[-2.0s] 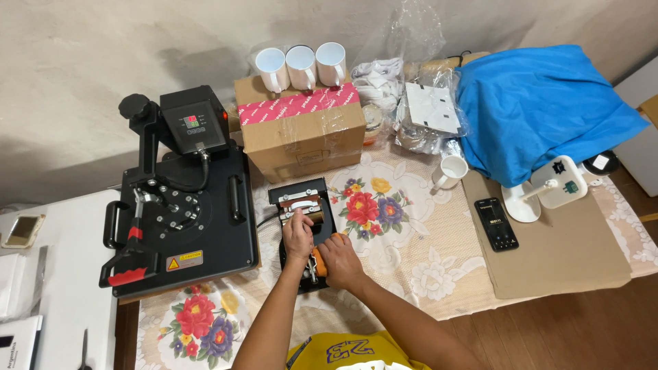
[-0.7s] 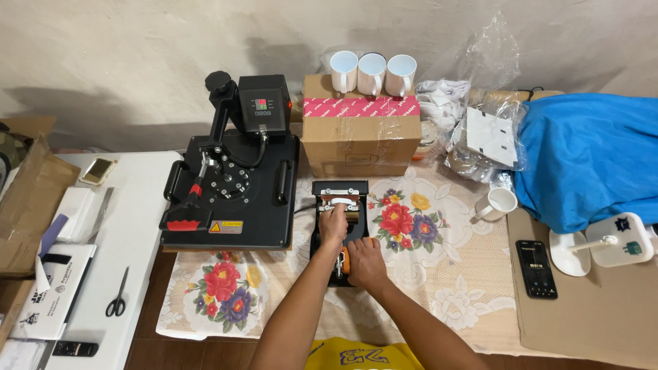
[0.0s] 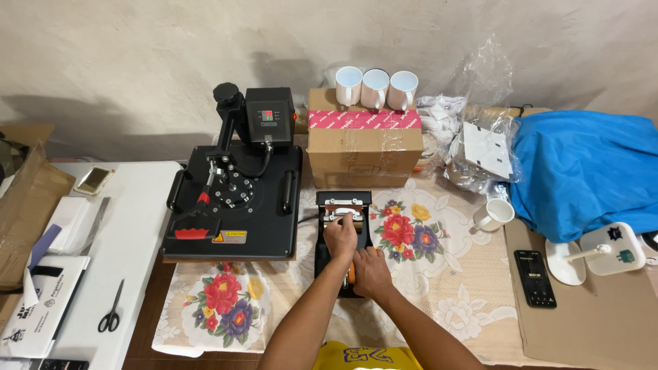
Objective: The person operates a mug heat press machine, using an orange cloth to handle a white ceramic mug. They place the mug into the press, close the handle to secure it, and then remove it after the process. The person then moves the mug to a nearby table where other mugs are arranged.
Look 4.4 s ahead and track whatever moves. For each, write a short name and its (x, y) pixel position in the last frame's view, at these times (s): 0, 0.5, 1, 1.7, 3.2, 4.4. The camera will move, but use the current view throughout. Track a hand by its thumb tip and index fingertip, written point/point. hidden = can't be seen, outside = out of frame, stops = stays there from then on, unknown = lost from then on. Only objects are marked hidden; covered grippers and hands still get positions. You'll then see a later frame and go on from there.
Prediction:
white ceramic mug: (343, 212) (343, 212) (343, 212) (345, 219) (414, 264) (281, 358)
orange cloth: (352, 272) (352, 273) (355, 267) (357, 232) (426, 277) (291, 366)
black-grip mug press lever: (340, 226) (339, 228) (343, 274) (350, 326) (347, 326) hidden
left hand: (350, 214)/(352, 233) (343, 210)/(351, 235) (357, 310)/(365, 325) (355, 341)/(335, 313) (344, 342)/(341, 345) outside
right hand: (360, 282)/(356, 263) (359, 282)/(356, 265) (361, 267)/(359, 264) (351, 231)/(366, 205) (432, 278)/(432, 266) (295, 366)/(287, 336)

